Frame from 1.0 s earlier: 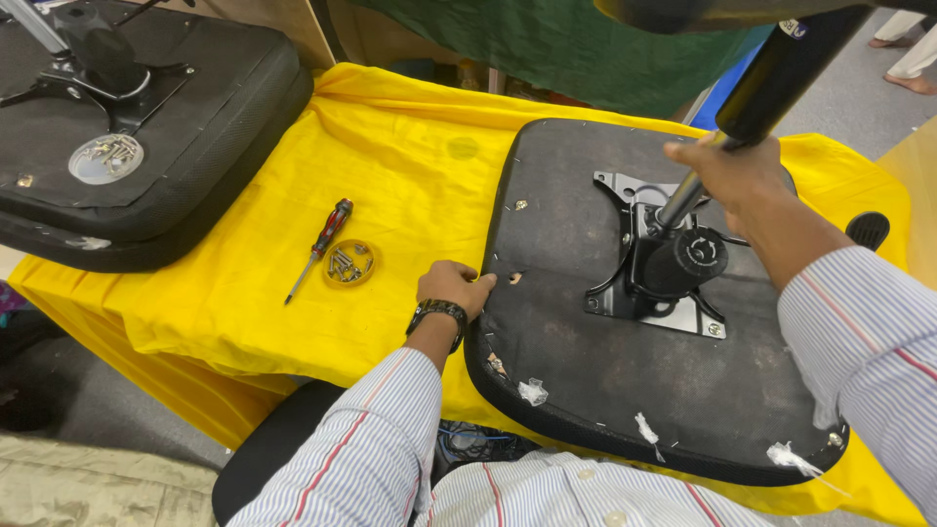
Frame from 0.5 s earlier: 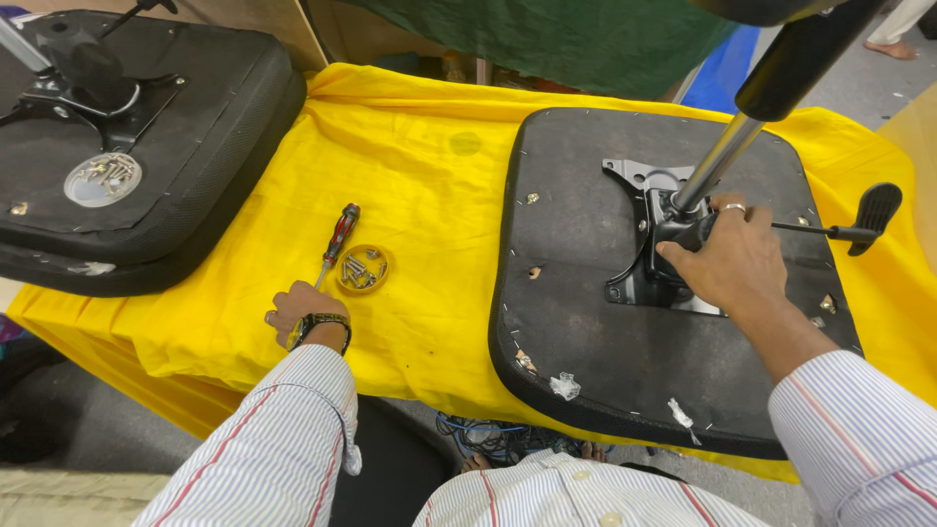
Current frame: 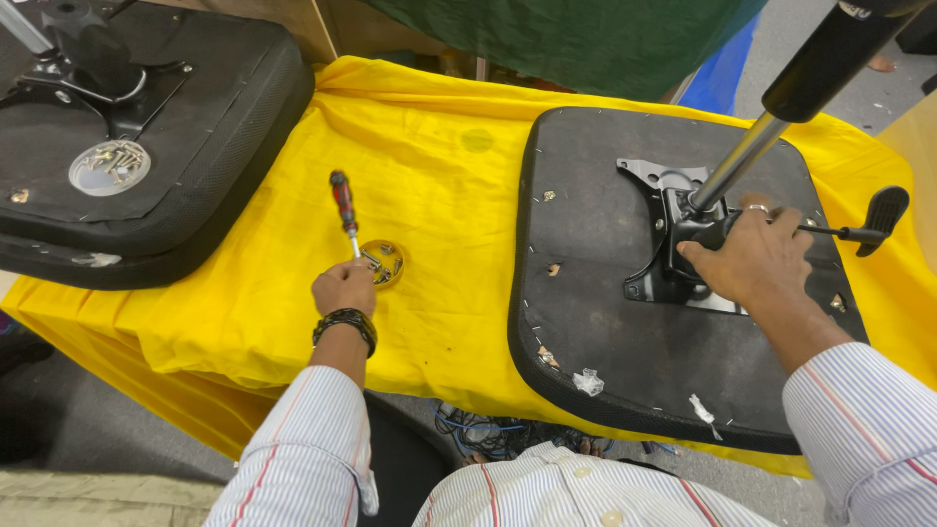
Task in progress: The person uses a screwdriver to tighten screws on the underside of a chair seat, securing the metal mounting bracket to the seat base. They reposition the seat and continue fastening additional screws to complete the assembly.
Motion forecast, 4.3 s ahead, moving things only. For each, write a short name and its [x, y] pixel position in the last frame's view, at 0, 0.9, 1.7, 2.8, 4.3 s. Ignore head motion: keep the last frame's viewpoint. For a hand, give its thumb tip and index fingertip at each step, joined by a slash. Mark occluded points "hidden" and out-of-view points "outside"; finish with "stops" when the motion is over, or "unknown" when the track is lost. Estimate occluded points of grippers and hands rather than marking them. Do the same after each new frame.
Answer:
red and black screwdriver: [348, 220] [626, 287] [664, 279] [778, 352] [754, 313]
left hand: [365, 257]/[363, 263] [570, 320]/[568, 345] [652, 305]/[625, 339] [735, 366]/[688, 391] [624, 302]/[623, 296]
right hand: [683, 253]/[748, 206] [629, 267]/[645, 265] [672, 300]/[659, 289] [837, 315]/[796, 317] [769, 321]/[755, 311]

